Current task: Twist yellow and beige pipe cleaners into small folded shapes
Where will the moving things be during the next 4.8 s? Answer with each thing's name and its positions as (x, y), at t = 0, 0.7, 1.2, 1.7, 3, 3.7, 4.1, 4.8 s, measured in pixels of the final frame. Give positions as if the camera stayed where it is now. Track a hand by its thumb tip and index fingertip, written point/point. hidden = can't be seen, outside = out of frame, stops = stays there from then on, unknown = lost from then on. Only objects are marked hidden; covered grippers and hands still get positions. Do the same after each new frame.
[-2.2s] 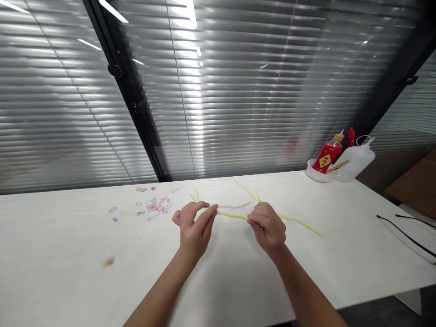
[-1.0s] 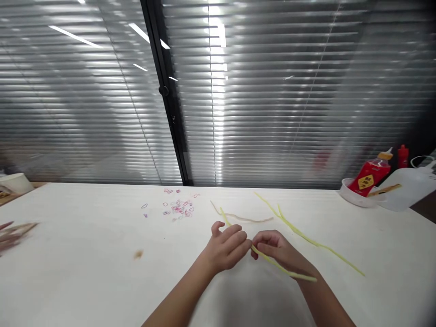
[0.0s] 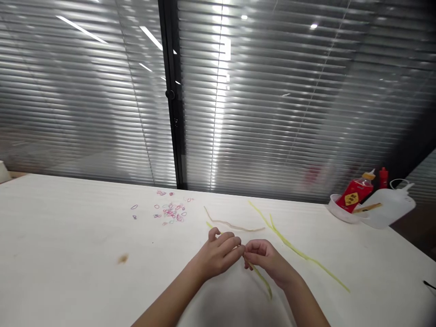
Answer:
yellow pipe cleaner: (248, 261) (248, 252) (244, 260) (244, 259) (246, 247) (238, 237) (231, 225) (234, 226)
left hand: (236, 249)/(241, 250) (237, 248)/(244, 249) (245, 247)/(246, 257) (250, 252)/(245, 262) (248, 250)/(250, 257) (239, 235)/(239, 240) (227, 223)/(227, 222) (230, 224)/(231, 225)
right hand: (245, 255)/(245, 259) (246, 247)/(249, 251) (247, 243)/(249, 247) (250, 239)/(251, 242) (258, 228)/(254, 229) (256, 230)/(254, 224) (248, 235)/(247, 226) (252, 237)/(249, 227)

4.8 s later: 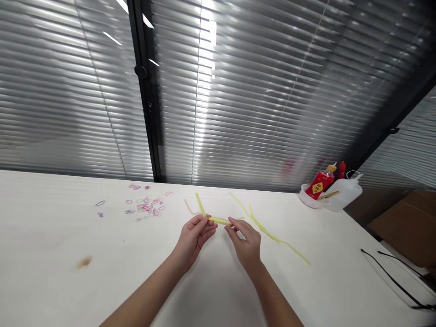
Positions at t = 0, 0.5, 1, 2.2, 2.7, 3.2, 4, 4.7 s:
yellow pipe cleaner: (213, 219) (211, 219) (211, 219) (212, 219) (220, 233) (225, 236) (226, 232) (223, 229)
left hand: (208, 217)/(210, 218) (208, 217)/(208, 218) (209, 217)/(208, 219) (206, 215)/(208, 219) (218, 228)/(215, 239) (221, 247)/(218, 255) (226, 241)/(221, 253) (219, 238)/(215, 252)
right hand: (230, 228)/(228, 219) (231, 230)/(228, 217) (231, 226)/(230, 218) (233, 224)/(230, 224) (237, 218)/(233, 221) (230, 221)/(228, 224) (232, 221)/(233, 225) (233, 219)/(232, 221)

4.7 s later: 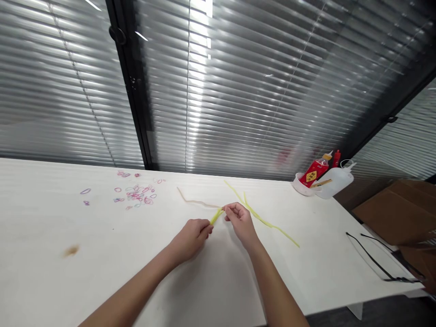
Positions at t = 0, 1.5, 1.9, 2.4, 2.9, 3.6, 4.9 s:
yellow pipe cleaner: (215, 218) (209, 226) stops
yellow pipe cleaner: (249, 208) (213, 203) (200, 208) (198, 205) (206, 212) (216, 231) (224, 230)
left hand: (212, 226)/(208, 239) (205, 209)/(206, 206) (201, 204)/(201, 212) (195, 201)/(193, 209) (202, 208)/(199, 219) (208, 231)/(202, 236) (203, 249)/(198, 245)
right hand: (226, 207)/(226, 209) (231, 208)/(227, 205) (219, 217)/(219, 212) (229, 214)/(229, 212) (242, 210)/(238, 205) (247, 202)/(245, 201) (240, 210)/(235, 201)

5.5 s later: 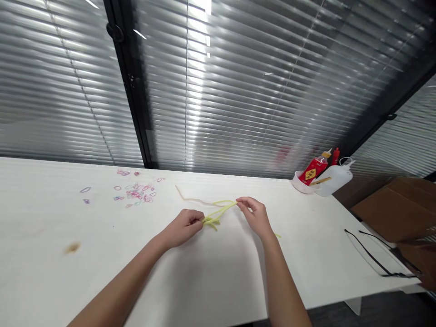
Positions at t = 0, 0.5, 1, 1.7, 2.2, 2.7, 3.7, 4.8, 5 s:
yellow pipe cleaner: (221, 212) (214, 206) (203, 202) (199, 205) (195, 207) (200, 203) (202, 205) (213, 216) (217, 211)
left hand: (200, 225)/(192, 226) (197, 202)/(197, 209) (195, 200)/(199, 193) (191, 195)/(192, 197) (192, 197)/(193, 198) (195, 198)/(197, 195) (199, 203)/(201, 200) (214, 225)/(217, 220) (211, 223)/(216, 218)
right hand: (240, 204)/(237, 202) (235, 207)/(234, 207) (219, 209)/(219, 208) (212, 220)/(211, 213) (212, 225)/(203, 220) (215, 222)/(208, 216) (219, 216)/(216, 210) (215, 207)/(213, 211) (219, 204)/(218, 208)

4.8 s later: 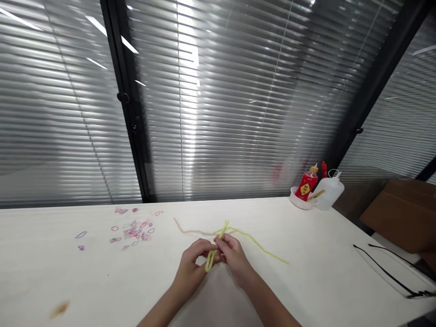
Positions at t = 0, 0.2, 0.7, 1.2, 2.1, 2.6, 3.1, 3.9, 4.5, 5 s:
yellow pipe cleaner: (215, 247) (219, 241) (223, 236) (223, 235) (223, 240) (215, 243) (212, 243) (210, 245) stops
left hand: (217, 258)/(220, 251) (214, 256)/(218, 249) (214, 247)/(216, 247) (215, 250)/(218, 248) (213, 247)/(214, 249) (204, 236)/(204, 236) (208, 242)/(207, 234) (205, 240)/(208, 239) (204, 238)/(204, 242) (201, 237)/(199, 244)
right hand: (216, 237)/(215, 242) (221, 234)/(220, 238) (226, 233)/(225, 236) (225, 235)/(222, 235) (227, 237)/(222, 242) (219, 248)/(219, 251) (216, 251)/(221, 256) (214, 254)/(216, 259) (214, 247)/(215, 249) (213, 252)/(209, 242)

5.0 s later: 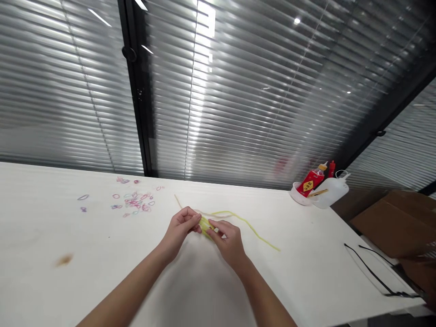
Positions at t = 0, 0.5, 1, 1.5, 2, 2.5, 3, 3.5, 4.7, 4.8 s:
yellow pipe cleaner: (205, 223) (207, 224) (208, 229) (207, 229) (210, 231) (208, 230) (208, 229) (210, 229) (219, 218) (216, 225)
left hand: (201, 215)/(197, 222) (204, 219)/(200, 223) (199, 231)/(204, 233) (200, 228)/(202, 234) (204, 231)/(202, 240) (205, 231)/(207, 234) (205, 231)/(209, 233) (209, 231)/(208, 238) (206, 232)/(208, 235) (205, 226)/(206, 230)
right hand: (210, 231)/(207, 221) (215, 227)/(209, 224) (214, 229)/(210, 230) (215, 229)/(210, 226) (217, 229)/(213, 231) (212, 230)/(212, 232) (211, 231)/(211, 230) (213, 229)/(211, 229) (226, 221)/(224, 221) (222, 223)/(221, 220)

